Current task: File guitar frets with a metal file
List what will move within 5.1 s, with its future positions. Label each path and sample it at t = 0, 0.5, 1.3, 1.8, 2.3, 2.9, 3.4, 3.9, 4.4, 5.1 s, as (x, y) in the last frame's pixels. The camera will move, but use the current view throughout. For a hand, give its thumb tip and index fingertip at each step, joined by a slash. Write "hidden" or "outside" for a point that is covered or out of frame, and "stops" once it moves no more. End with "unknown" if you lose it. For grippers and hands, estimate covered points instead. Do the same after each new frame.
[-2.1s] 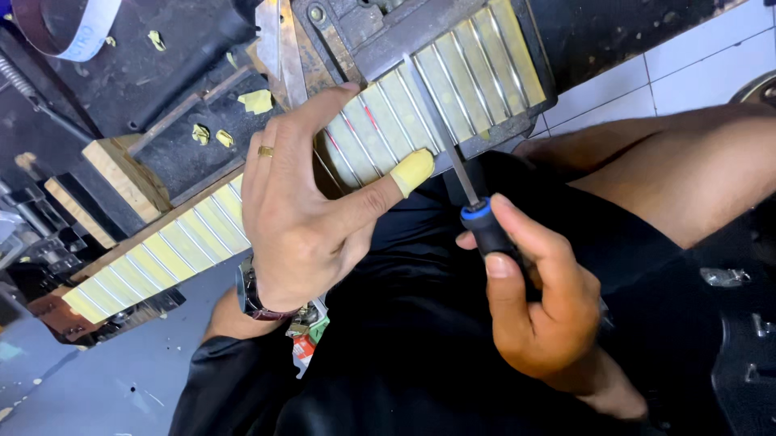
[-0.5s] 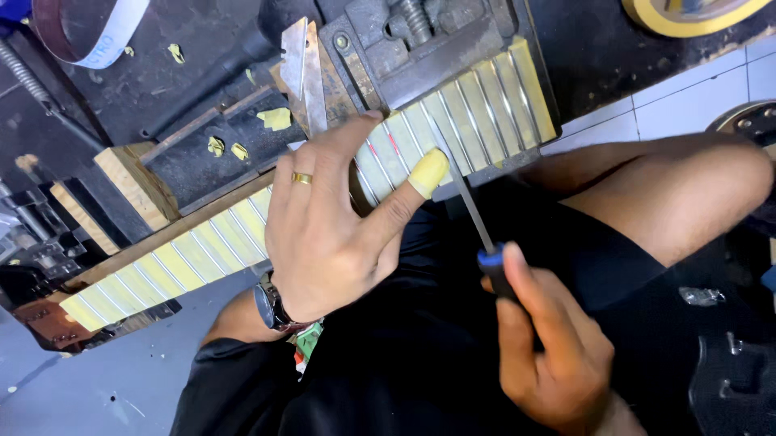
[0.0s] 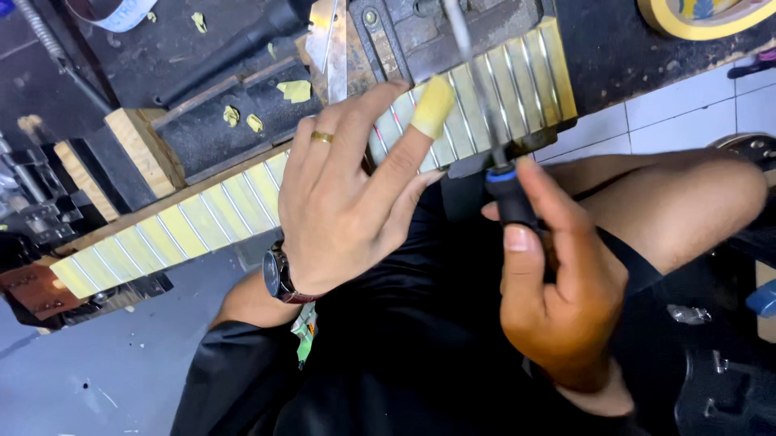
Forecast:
metal file with black and blue handle: (498, 151) (608, 212) (600, 218) (606, 209) (596, 160) (583, 135) (585, 126) (587, 134) (604, 136) (591, 211)
left hand: (425, 154)/(435, 107) (396, 213)/(369, 167) (218, 209)/(269, 181) (225, 229)/(292, 211) (276, 225)/(301, 207) (298, 220)/(314, 208) (302, 218)/(315, 206) (326, 159)/(321, 156) (394, 185)/(352, 143) (419, 180)/(386, 126)
right hand: (516, 228)/(515, 170) (595, 269)/(625, 220) (589, 262)/(617, 222) (592, 258)/(619, 219) (588, 216)/(614, 170) (578, 193)/(600, 145) (579, 186)/(604, 137) (578, 190)/(605, 145) (580, 203)/(617, 161) (581, 267)/(620, 221)

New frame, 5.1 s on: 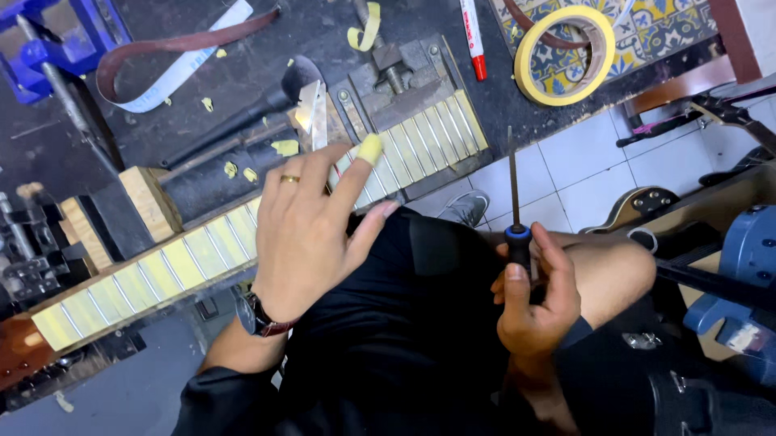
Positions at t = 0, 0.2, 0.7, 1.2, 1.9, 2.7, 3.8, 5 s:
metal file with black and blue handle: (517, 220) (506, 234) (461, 241) (451, 219) (454, 214) (466, 227) (454, 208) (462, 214)
left hand: (387, 198)/(360, 162) (409, 191)/(391, 147) (396, 189)/(408, 185) (379, 182)/(421, 164) (381, 178)/(424, 160) (382, 178)/(426, 166) (379, 183)/(421, 155) (387, 186)/(417, 156)
right hand: (518, 263)/(538, 226) (517, 283)/(535, 244) (475, 283)/(477, 254) (461, 262)/(463, 236) (462, 259)/(468, 223) (495, 275)/(488, 237) (467, 251)/(466, 218) (478, 254)/(473, 217)

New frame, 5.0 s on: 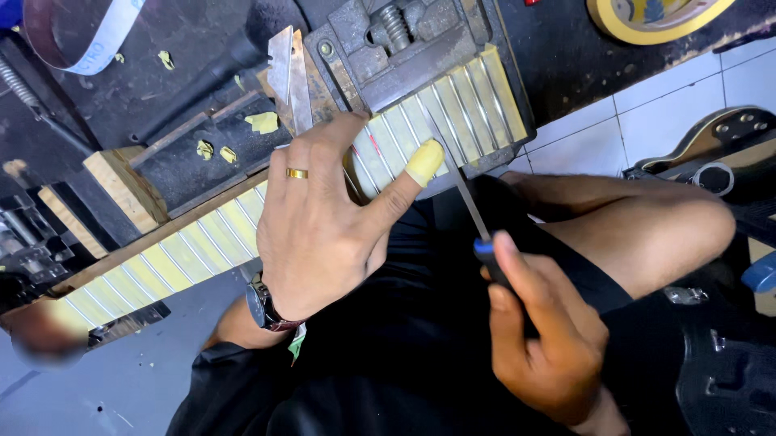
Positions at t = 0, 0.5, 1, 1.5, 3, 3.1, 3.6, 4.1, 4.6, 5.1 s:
metal file with black and blue handle: (479, 225) (487, 243) (482, 245) (489, 255) (479, 241) (469, 240) (467, 226) (441, 166) (438, 171) (479, 246)
left hand: (386, 175)/(420, 147) (371, 172)/(426, 155) (372, 172)/(425, 163) (382, 174)/(426, 168) (389, 175)/(402, 161) (391, 176)/(402, 162) (386, 174)/(420, 147) (389, 176)/(421, 147) (384, 177)/(409, 158) (385, 177)/(422, 158)
right hand: (495, 279)/(493, 231) (504, 295)/(502, 242) (495, 292)/(494, 249) (498, 302)/(501, 259) (490, 292)/(501, 257) (477, 290)/(486, 257) (475, 275)/(479, 243) (463, 249)/(467, 201) (457, 245)/(456, 199) (483, 289)/(487, 256)

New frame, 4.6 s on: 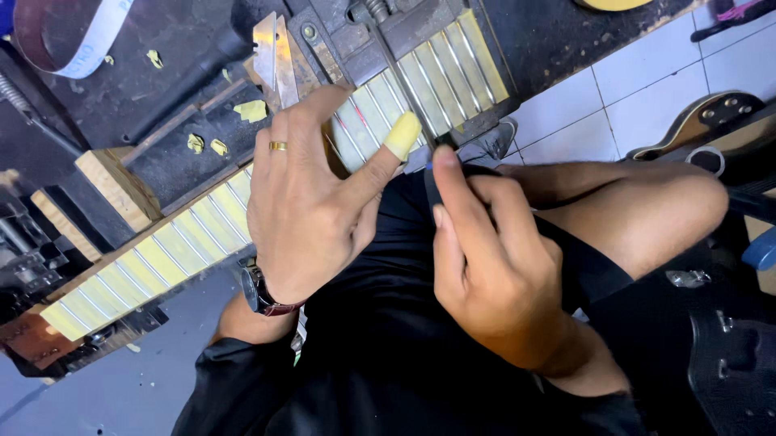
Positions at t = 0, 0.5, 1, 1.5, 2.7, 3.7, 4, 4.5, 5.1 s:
metal file with black and blue handle: (428, 136) (475, 215) (452, 175) (427, 138) (459, 188) (479, 216) (472, 217) (468, 212) (486, 185)
left hand: (376, 151)/(400, 128) (377, 152)/(412, 128) (379, 150)/(413, 122) (385, 148)/(401, 124) (373, 141)/(411, 113) (385, 167)/(382, 156) (386, 152)/(413, 133) (368, 140)/(411, 123) (360, 140)/(413, 133)
right hand: (452, 210)/(449, 163) (482, 258)/(484, 224) (464, 238)/(465, 198) (458, 219)/(438, 180) (467, 238)/(474, 197) (502, 271)/(506, 227) (487, 268)/(481, 239) (486, 250)/(461, 221) (517, 248)/(526, 191)

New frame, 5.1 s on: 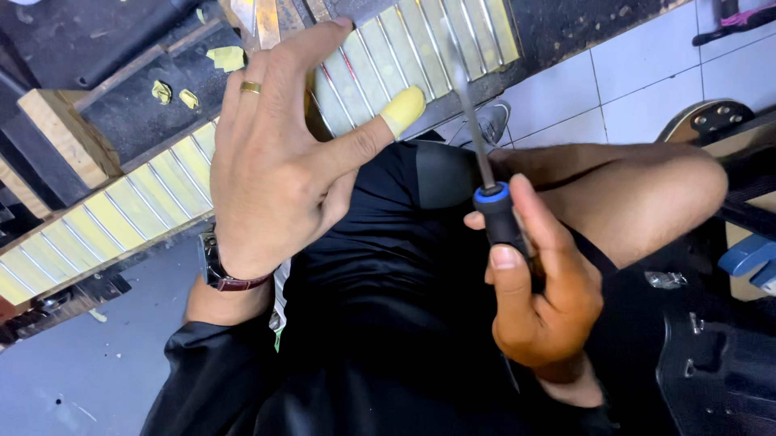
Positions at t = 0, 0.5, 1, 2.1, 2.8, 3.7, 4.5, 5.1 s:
metal file with black and blue handle: (484, 170) (458, 165) (435, 111) (443, 118) (483, 192) (457, 186) (447, 184) (418, 110)
left hand: (351, 108)/(410, 104) (360, 107)/(424, 98) (366, 107)/(423, 95) (341, 110)/(423, 90) (334, 132)/(361, 94) (337, 126)/(392, 111) (327, 126)/(410, 95) (322, 125)/(397, 98)
right hand: (511, 239)/(527, 178) (474, 234)/(478, 186) (462, 198)/(463, 141) (464, 205)/(460, 151) (498, 256)/(510, 207) (482, 256)/(490, 197) (466, 251)/(470, 192) (456, 208)/(453, 140)

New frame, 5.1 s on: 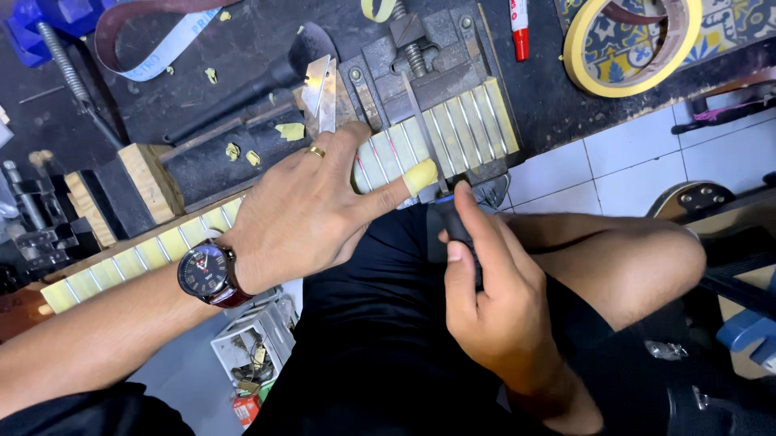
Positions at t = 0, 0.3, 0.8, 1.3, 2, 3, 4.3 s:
metal file with black and blue handle: (440, 180) (469, 257) (470, 260) (467, 254) (459, 228) (470, 270) (459, 240)
left hand: (360, 185)/(423, 169) (358, 188)/(420, 171) (362, 194)/(421, 180) (367, 190)/(421, 164) (359, 193)/(427, 180) (349, 200)/(407, 188) (352, 189)/(419, 184)
right hand: (467, 259)/(467, 205) (486, 306)/(490, 253) (483, 314)/(490, 262) (481, 308)/(484, 252) (477, 286)/(479, 231) (484, 320)/(487, 274) (477, 297)/(483, 246)

